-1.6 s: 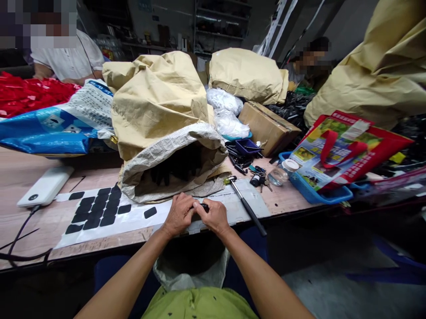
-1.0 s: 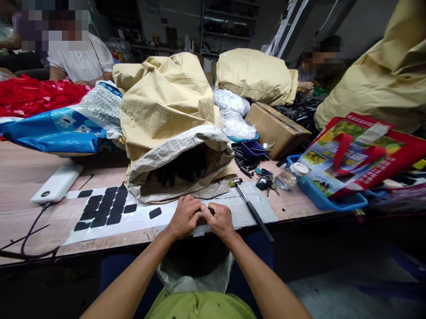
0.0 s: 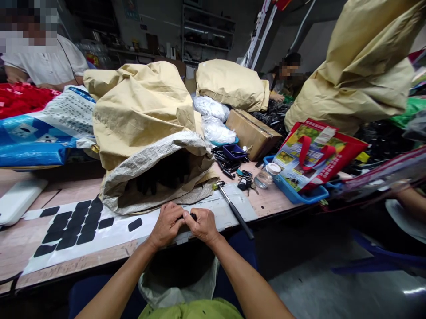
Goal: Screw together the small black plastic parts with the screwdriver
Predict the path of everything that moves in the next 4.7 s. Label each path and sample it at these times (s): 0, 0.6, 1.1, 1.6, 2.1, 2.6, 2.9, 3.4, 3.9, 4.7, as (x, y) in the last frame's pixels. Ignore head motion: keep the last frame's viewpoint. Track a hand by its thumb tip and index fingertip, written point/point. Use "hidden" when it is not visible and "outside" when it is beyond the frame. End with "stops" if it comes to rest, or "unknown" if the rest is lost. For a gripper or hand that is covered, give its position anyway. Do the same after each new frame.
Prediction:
small hammer with black handle: (234, 209) (234, 209) (234, 209) (234, 209) (234, 209) (234, 209) (235, 207) (218, 224) (208, 225) (204, 230)
small black plastic part: (191, 216) (183, 222) (185, 224) (185, 274) hidden hidden hidden hidden hidden hidden
left hand: (187, 218)/(186, 220) (184, 225)/(184, 222) (184, 226)/(186, 224) (186, 271)/(177, 284) (168, 223)/(170, 218) (157, 192)/(163, 189) (187, 211)/(187, 207) (186, 215)/(185, 209) stops
right hand: (184, 213)/(193, 223) (181, 226)/(191, 225) (179, 226)/(190, 229) (179, 264)/(192, 280) (188, 253)/(197, 266) (217, 217)/(219, 221) (227, 199)/(229, 197) (214, 219)/(213, 208) (204, 218)/(198, 204) (202, 227)/(194, 212)

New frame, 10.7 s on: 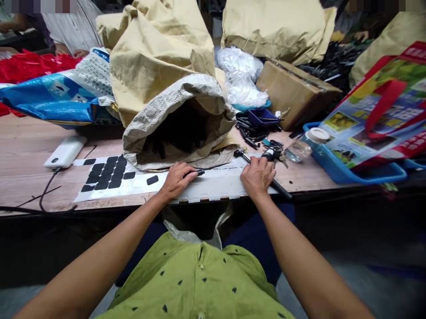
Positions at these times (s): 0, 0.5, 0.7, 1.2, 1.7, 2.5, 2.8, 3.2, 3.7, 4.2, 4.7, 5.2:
small hammer with black handle: (262, 173) (261, 172) (261, 172) (262, 173) (262, 173) (263, 172) (228, 188) (212, 196) (232, 186) (257, 179) stops
small black plastic part: hidden hidden hidden hidden hidden (195, 175) (195, 177) (191, 175) (195, 177) (196, 174) (195, 173) (204, 227)
left hand: (197, 173)/(197, 173) (208, 223)/(207, 219) (212, 237)/(207, 227) (222, 259)/(232, 239) (169, 148)/(161, 150) (197, 179)/(195, 174) (196, 179)/(195, 175) (195, 179)/(194, 175) (195, 180)/(194, 175) (194, 170)/(194, 177) (191, 167)/(190, 178) (204, 226)/(205, 226)
right hand: (250, 164)/(251, 161) (249, 165)/(251, 161) (249, 165)/(252, 161) (249, 164)/(252, 161) (250, 164)/(252, 161) (252, 162)/(253, 160) (224, 176)/(220, 170) (207, 185)/(201, 173) (227, 176)/(223, 166) (246, 167)/(244, 160) stops

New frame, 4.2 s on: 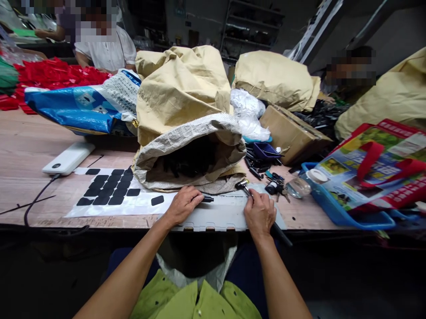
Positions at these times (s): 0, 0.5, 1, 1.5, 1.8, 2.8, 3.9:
small hammer with black handle: (262, 212) (263, 212) (263, 214) (262, 213) (264, 212) (237, 223) (266, 214)
small black plastic part: (204, 199) (204, 199) (204, 261) hidden hidden hidden hidden
left hand: (203, 195)/(201, 202) (202, 192)/(197, 204) (205, 260)/(204, 260) (189, 180)/(193, 176) (189, 178)/(192, 175) (208, 208)/(208, 202) (207, 205)/(207, 201)
right hand: (252, 197)/(250, 190) (252, 198)/(251, 190) (252, 197)/(252, 190) (252, 197)/(251, 190) (252, 198)/(251, 191) (237, 212)/(232, 199) (255, 199)/(251, 191)

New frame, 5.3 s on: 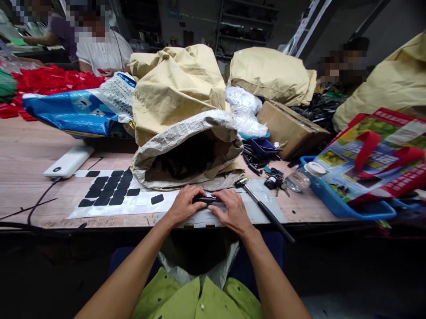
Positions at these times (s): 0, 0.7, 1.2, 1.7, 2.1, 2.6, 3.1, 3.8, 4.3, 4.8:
small black plastic part: hidden hidden hidden hidden hidden (198, 180) (205, 192) (205, 198) stops
left hand: (204, 202)/(206, 197) (200, 201)/(207, 199) (205, 206)/(209, 202) (205, 256)/(206, 246) (195, 183)/(195, 180) (199, 178)/(197, 178) (208, 195)/(202, 189) (204, 199)/(206, 195) stops
right hand: (211, 207)/(211, 196) (208, 201)/(209, 203) (215, 205)/(212, 194) (225, 199)/(220, 191) (223, 198)/(219, 192) (222, 196)/(218, 192) (209, 199)/(211, 196) (206, 201)/(208, 198) (207, 200)/(210, 204) (207, 200)/(210, 202)

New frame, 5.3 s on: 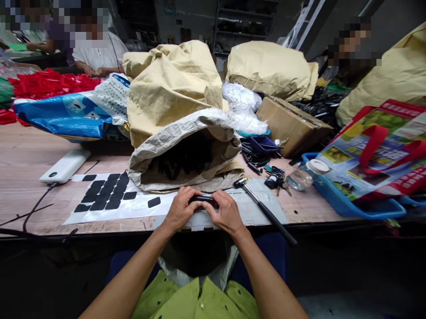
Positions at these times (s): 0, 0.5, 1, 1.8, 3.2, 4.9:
small black plastic part: (204, 199) (203, 201) (204, 200) (200, 217) hidden hidden
left hand: (201, 199)/(203, 197) (200, 201)/(203, 202) (202, 199)/(204, 199) (198, 224)/(201, 216) (200, 195)/(200, 191) (202, 200)/(201, 195)
right hand: (204, 202)/(210, 205) (208, 200)/(211, 208) (204, 207)/(209, 205) (220, 211)/(210, 202) (218, 204)/(212, 200) unknown

